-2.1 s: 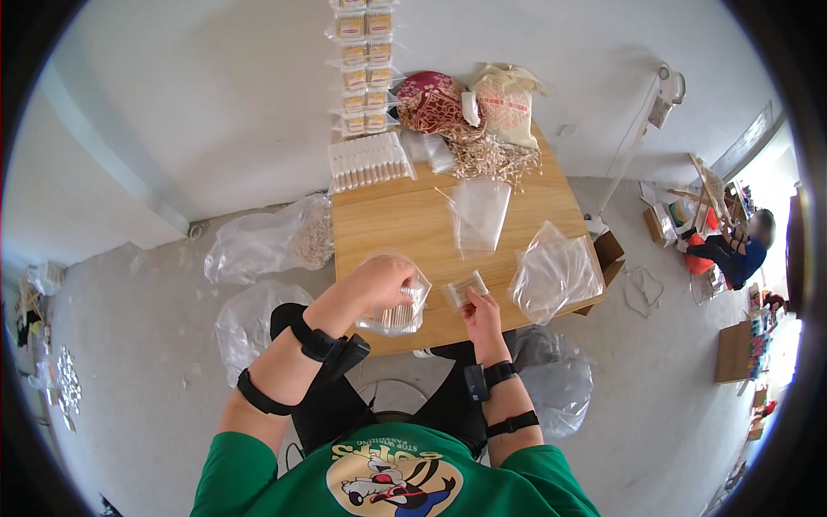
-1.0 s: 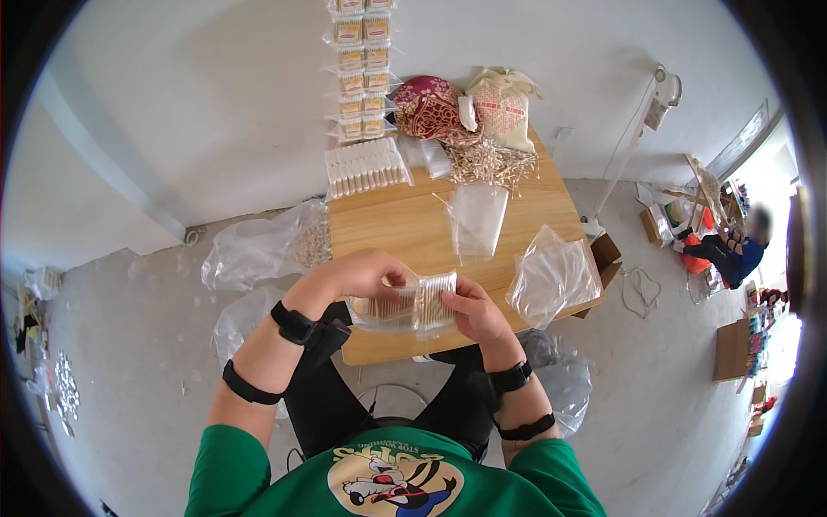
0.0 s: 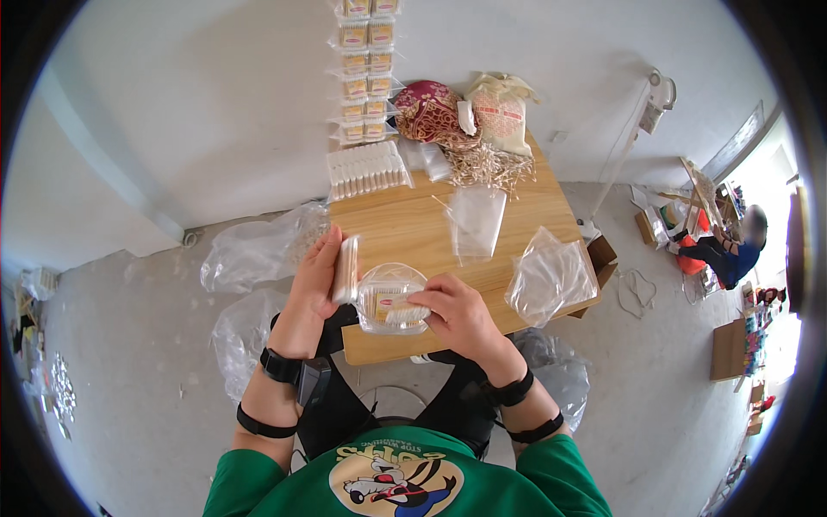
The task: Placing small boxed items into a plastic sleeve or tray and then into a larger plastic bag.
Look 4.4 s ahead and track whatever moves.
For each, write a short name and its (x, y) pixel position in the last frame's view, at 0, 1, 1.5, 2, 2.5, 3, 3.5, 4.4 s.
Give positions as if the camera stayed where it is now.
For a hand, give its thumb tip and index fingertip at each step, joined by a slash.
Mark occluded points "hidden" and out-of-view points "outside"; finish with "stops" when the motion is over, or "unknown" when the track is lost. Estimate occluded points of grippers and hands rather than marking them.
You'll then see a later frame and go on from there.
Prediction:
clear plastic bag of cotton swab packs: (392, 300) (401, 316) (400, 307) (400, 302) (397, 304) (398, 317) (394, 316) (404, 302)
small cotton swab pack: (346, 269) (355, 335) (381, 324) (399, 317) (418, 308) (413, 308) (418, 307) (414, 296)
left hand: (337, 232)/(351, 237) (405, 310)/(399, 298) (424, 329)/(424, 300) (417, 320)/(413, 302) (410, 313)/(404, 304) (401, 254)/(404, 263) (398, 294)/(399, 289) (407, 292)/(397, 280)
right hand: (431, 312)/(419, 301) (422, 315)/(414, 304) (435, 299)/(442, 285) (426, 314)/(440, 295) (422, 322)/(434, 307) (410, 335)/(430, 303) (434, 334)/(436, 320) (434, 307)/(440, 290)

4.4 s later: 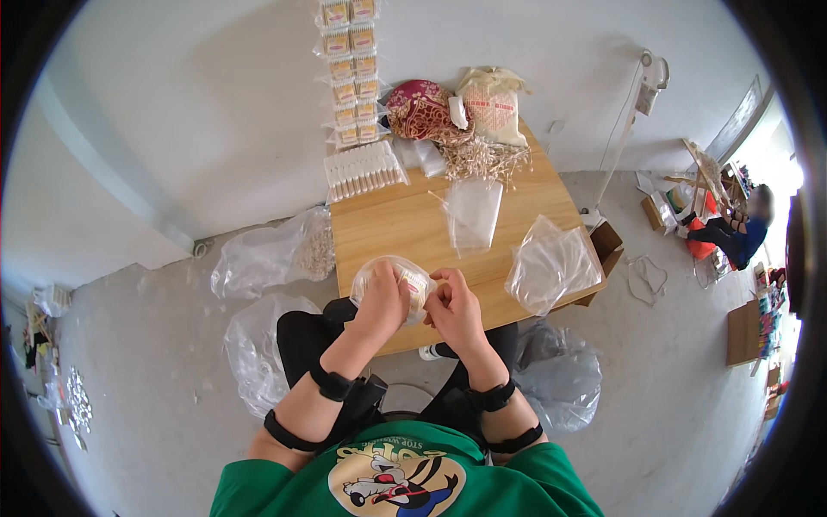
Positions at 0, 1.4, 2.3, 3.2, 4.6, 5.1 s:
left hand: (402, 283)/(392, 273) (385, 308)/(389, 290) (409, 311)/(410, 291) (358, 289)/(353, 276) (361, 290)/(357, 284) (369, 289)/(364, 287)
right hand: (428, 296)/(433, 279) (408, 319)/(403, 302) (433, 289)/(437, 281) (443, 284)/(445, 279) (442, 287)/(446, 283) (435, 285)/(440, 281)

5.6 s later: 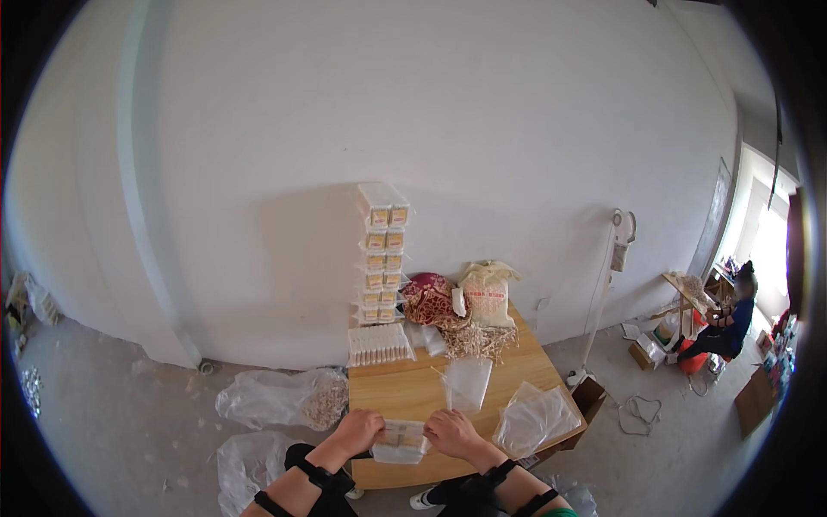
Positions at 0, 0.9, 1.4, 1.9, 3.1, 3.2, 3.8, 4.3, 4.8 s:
left hand: (384, 434)/(381, 430) (388, 436)/(386, 431) (395, 435)/(390, 432) (400, 435)/(395, 433) (392, 434)/(391, 431) (386, 433)/(385, 430) (353, 431)/(352, 428) (393, 434)/(392, 431) (359, 433)/(357, 429)
right hand: (426, 432)/(430, 430) (419, 434)/(424, 431) (417, 434)/(421, 432) (414, 432)/(418, 430) (420, 432)/(424, 431) (427, 432)/(431, 430) (447, 433)/(450, 430) (407, 433)/(408, 429) (439, 433)/(441, 430)

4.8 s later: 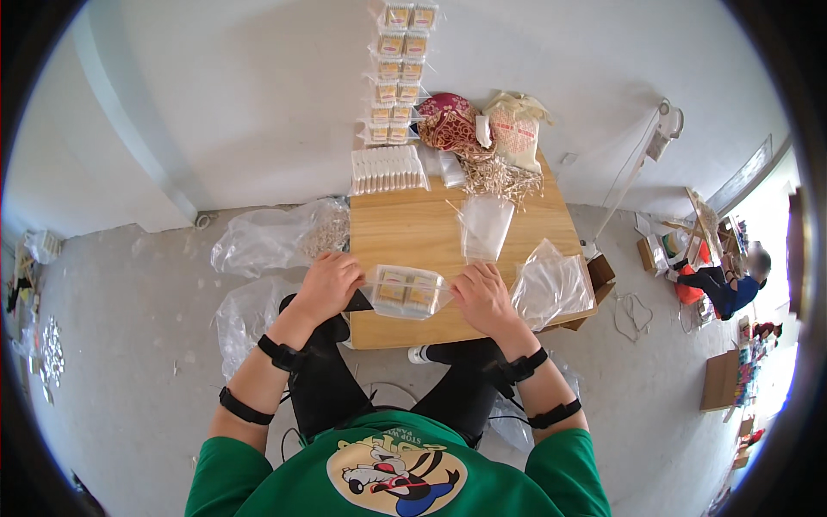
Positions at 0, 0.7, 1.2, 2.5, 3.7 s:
clear plastic bag of cotton swab packs: (406, 292) (406, 294) (397, 276) (396, 293) (407, 296)
left hand: (361, 283)/(359, 279) (389, 289)/(386, 280) (356, 269)/(353, 259) (372, 286)/(362, 272) (402, 291)/(390, 268)
right hand: (455, 289)/(458, 286) (426, 299)/(435, 285) (412, 265)/(420, 265) (408, 297)/(424, 266) (414, 288)/(426, 260)

